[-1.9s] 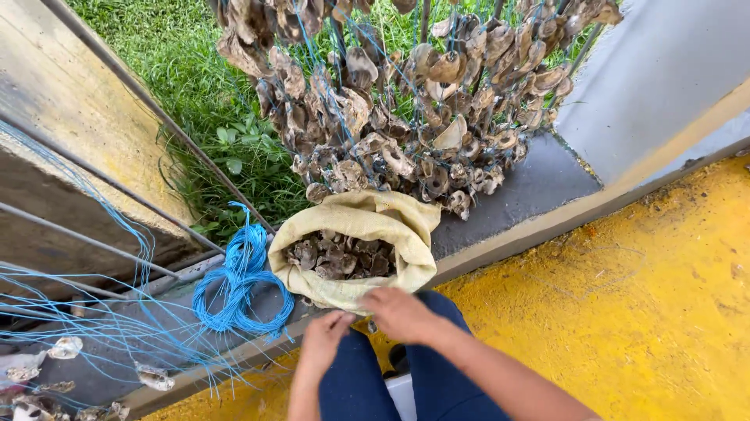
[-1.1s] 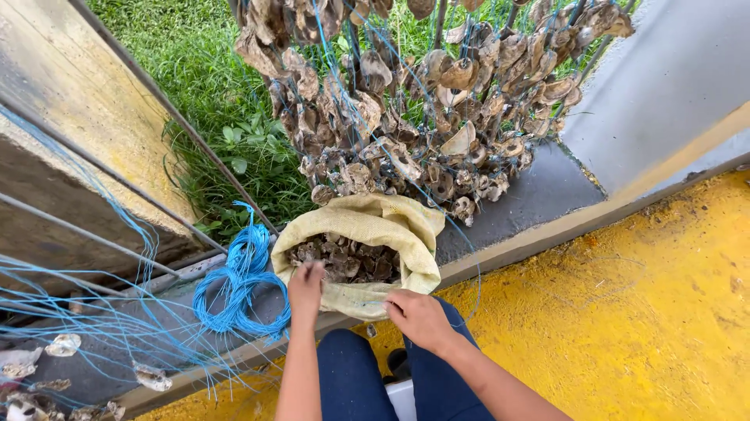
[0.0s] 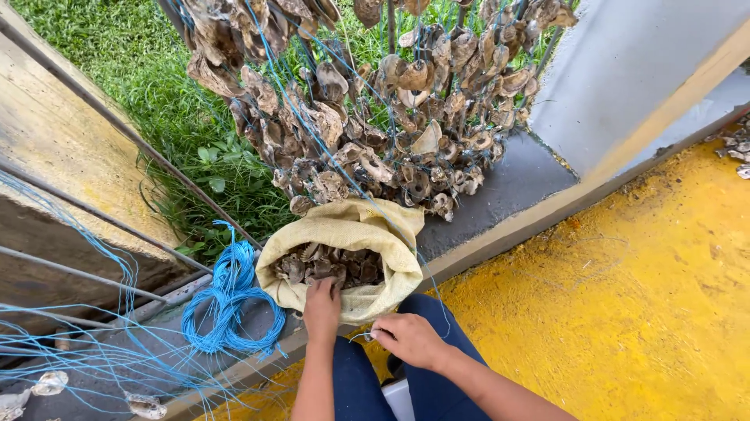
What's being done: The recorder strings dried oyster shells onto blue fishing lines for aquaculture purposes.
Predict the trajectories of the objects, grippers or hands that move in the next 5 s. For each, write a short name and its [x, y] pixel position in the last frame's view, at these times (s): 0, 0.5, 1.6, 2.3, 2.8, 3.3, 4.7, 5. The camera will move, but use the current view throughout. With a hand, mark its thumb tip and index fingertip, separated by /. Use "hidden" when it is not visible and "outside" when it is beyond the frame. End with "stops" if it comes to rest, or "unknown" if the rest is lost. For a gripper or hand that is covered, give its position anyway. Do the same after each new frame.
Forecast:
blue fishing line strand: [420, 257] [427, 250] [463, 228] [390, 140] [344, 269] [364, 286] [317, 228] [288, 176]
white round oyster shell: [325, 276] [342, 301] [355, 296] [345, 292] [350, 286] [357, 270] [293, 102] hidden
left hand: [336, 286]/[333, 278] [330, 294]/[333, 293] [341, 294]/[351, 288] [339, 300]/[337, 292] [342, 310]/[337, 304] [391, 351]/[390, 359] [355, 355]/[355, 369] [353, 255]/[354, 242]
right hand: [375, 335]/[378, 334] [382, 299]/[382, 296] [367, 297]/[369, 291] [356, 296]/[357, 287] [364, 288]/[358, 277] [368, 273]/[367, 262] [292, 101]/[291, 91] [291, 105]/[294, 99]

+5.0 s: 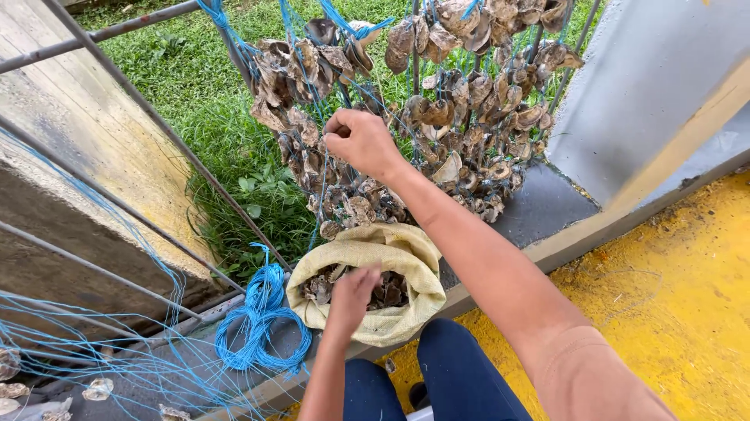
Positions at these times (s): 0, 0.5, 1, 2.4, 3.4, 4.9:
blue fishing line strand: [321, 199] [275, 160] [316, 129] [315, 117] [342, 189] [378, 212]
left hand: [374, 274]/[375, 264] [300, 157]/[304, 149] [307, 132]/[312, 130] [310, 112]/[310, 108] [317, 116]/[318, 110] [332, 132]/[337, 121]
right hand: [327, 140]/[330, 135] [325, 141]/[330, 135] [321, 136]/[326, 128] [327, 140]/[322, 131] [368, 264]/[363, 260] [410, 282]/[402, 267]

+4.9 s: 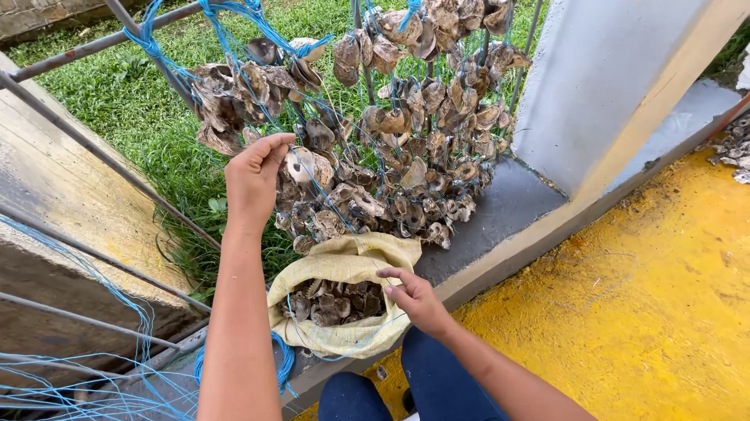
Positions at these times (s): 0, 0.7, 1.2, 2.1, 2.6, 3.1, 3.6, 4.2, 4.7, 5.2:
blue fishing line strand: [346, 225] [348, 247] [359, 258] [345, 243] [362, 264] [373, 250] [374, 251] [377, 254] [403, 255] [408, 257]
small gray-brown oyster shell: hidden hidden hidden hidden hidden hidden hidden [341, 305] [328, 314] [333, 306]
left hand: [286, 147]/[290, 136] [288, 151]/[270, 135] [290, 173]/[280, 161] [336, 370]/[341, 368] [358, 362]/[361, 364] [347, 284]/[341, 283] [353, 290]/[344, 285] [333, 315]/[331, 304] [332, 319]/[329, 307] [329, 319]/[326, 308]
right hand: [387, 291]/[378, 276] [375, 306]/[368, 288] [378, 301]/[372, 283] [371, 306]/[369, 276] [374, 357]/[369, 350] [388, 336]/[390, 332] [390, 340]/[391, 337] [390, 342]/[390, 338] [388, 325]/[387, 320] [387, 323]/[385, 318]

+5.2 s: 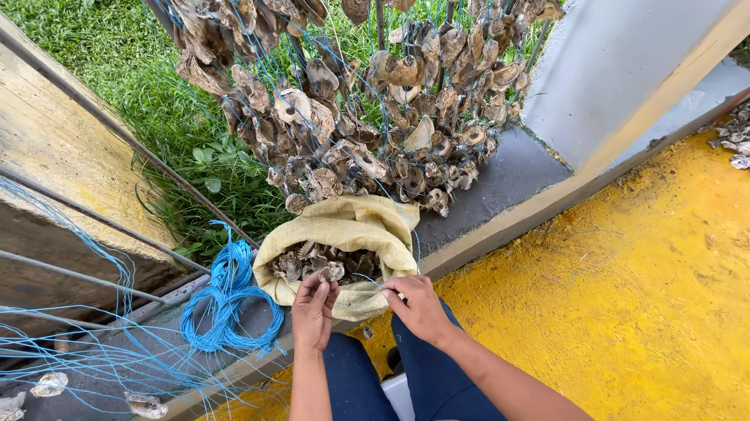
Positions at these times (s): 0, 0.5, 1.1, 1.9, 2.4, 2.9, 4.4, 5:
blue fishing line strand: [412, 228] [411, 217] [402, 217] [413, 229] [421, 220] [418, 197] [317, 252] [321, 241]
small gray-brown oyster shell: [328, 272] [338, 274] [340, 277] [361, 283] [367, 289] [355, 300] [314, 201] [314, 201]
left hand: [324, 286]/[321, 274] [330, 287]/[327, 274] [331, 289]/[328, 277] [349, 297]/[351, 286] [359, 297]/[358, 288] [347, 323]/[350, 312] [324, 398]/[327, 395] [308, 222]/[303, 203]
right hand: [386, 295]/[383, 289] [377, 292]/[377, 285] [376, 292]/[375, 284] [373, 276]/[368, 278] [369, 287]/[371, 284] [357, 310]/[355, 303] [320, 187]/[314, 183] [319, 186]/[317, 186]

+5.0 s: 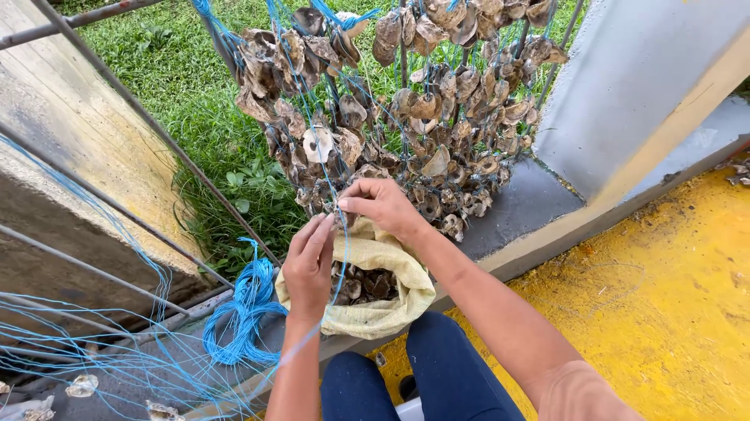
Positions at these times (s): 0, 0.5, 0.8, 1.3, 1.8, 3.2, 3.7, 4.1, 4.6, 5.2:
blue fishing line strand: [343, 251] [288, 239] [298, 201] [329, 175] [331, 177] [365, 257] [373, 264] [376, 263] [373, 269] [372, 269]
small gray-brown oyster shell: [339, 215] [337, 225] [344, 223] hidden hidden [347, 204] [351, 205] [359, 211] stops
left hand: [333, 234]/[330, 216] [323, 227]/[319, 217] [326, 220]/[326, 213] [330, 183]/[334, 175] [332, 189]/[333, 182] [326, 195]/[332, 184] [329, 202]/[337, 190] [344, 210]/[349, 198] [349, 205]/[349, 205] [346, 209]/[343, 212]
right hand: [344, 203]/[342, 203] [338, 214]/[337, 208] [340, 210]/[337, 203] [338, 197]/[339, 192] [343, 182]/[346, 177] [376, 340]/[373, 335] [393, 354]/[387, 344] [389, 356]/[387, 347] [383, 351]/[381, 345] [384, 350]/[382, 346]

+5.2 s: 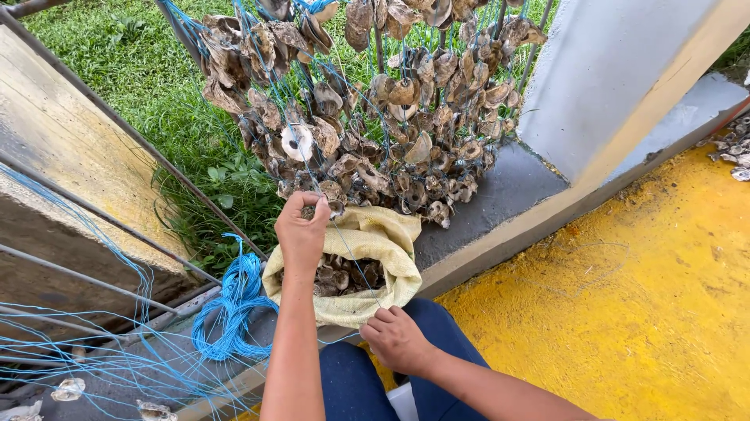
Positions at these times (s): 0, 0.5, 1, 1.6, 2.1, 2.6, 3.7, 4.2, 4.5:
blue fishing line strand: [354, 260] [358, 260] [372, 245] [369, 256] [374, 246] [366, 237] [360, 244] [353, 242] [346, 247]
left hand: [324, 200]/[321, 204] [321, 204]/[316, 198] [322, 328]/[331, 329] [328, 294]/[332, 295] [331, 275]/[321, 270] [322, 279]/[329, 266] [328, 277]/[338, 273] [332, 276]/[335, 278] [337, 281]/[334, 281]
right hand: [372, 340]/[370, 336] [371, 336]/[370, 331] [394, 274]/[394, 271] [372, 308]/[373, 304] [379, 321]/[380, 320] [361, 278]/[356, 265] [348, 276]/[351, 272] [344, 283]/[346, 272] [350, 270]/[351, 266]

